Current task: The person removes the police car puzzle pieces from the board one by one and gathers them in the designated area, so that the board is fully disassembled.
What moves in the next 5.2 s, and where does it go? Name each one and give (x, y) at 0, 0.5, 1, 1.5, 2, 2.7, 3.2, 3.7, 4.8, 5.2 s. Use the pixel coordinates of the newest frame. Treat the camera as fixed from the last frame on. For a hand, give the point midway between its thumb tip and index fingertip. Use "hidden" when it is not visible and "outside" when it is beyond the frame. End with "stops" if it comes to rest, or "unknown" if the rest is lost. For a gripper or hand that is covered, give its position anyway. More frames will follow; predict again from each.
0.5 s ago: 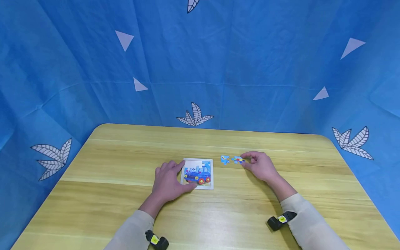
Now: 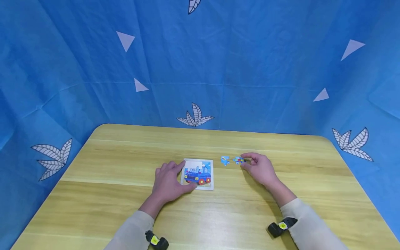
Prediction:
right hand: (241, 160) (221, 164) (210, 168) (209, 169) (209, 169) (209, 168) (204, 163) stops

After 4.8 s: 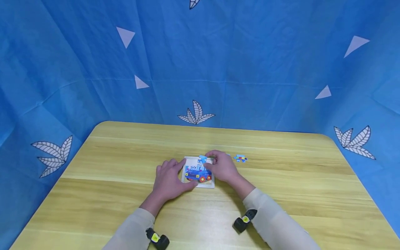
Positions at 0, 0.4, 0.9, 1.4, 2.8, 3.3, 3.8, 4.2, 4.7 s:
sky-blue corner puzzle piece: (203, 160) (203, 160) (210, 164) (220, 170) (255, 159) stops
right hand: (206, 160) (206, 160) (213, 165) (223, 170) (257, 159) (256, 159) (256, 159) (256, 159) (246, 166)

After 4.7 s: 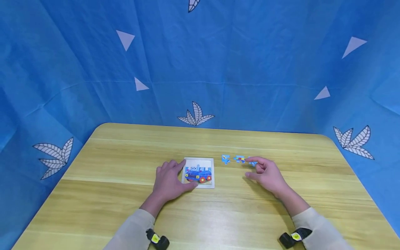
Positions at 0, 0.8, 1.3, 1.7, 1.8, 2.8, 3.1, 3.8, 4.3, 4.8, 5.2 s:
right hand: (246, 167) (214, 169) (199, 165) (196, 168) stops

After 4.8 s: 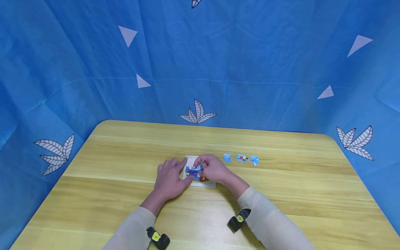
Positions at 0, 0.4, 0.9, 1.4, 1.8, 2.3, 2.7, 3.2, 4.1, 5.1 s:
puzzle piece with car hood: (191, 169) (192, 169) (192, 168) (192, 168) (191, 167) (191, 168) (191, 167) (191, 168) (201, 167) (227, 170)
right hand: (199, 171) (198, 169) (196, 169) (196, 168) (196, 168) (196, 168) (196, 167) (196, 168) (207, 169) (232, 172)

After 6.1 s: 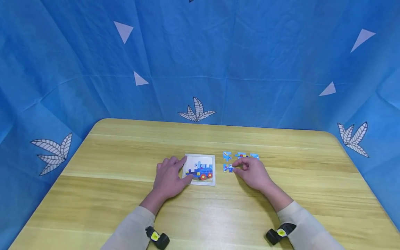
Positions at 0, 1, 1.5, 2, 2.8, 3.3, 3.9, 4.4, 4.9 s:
right hand: (234, 168) (234, 169) (234, 168) (231, 168) (201, 170) stops

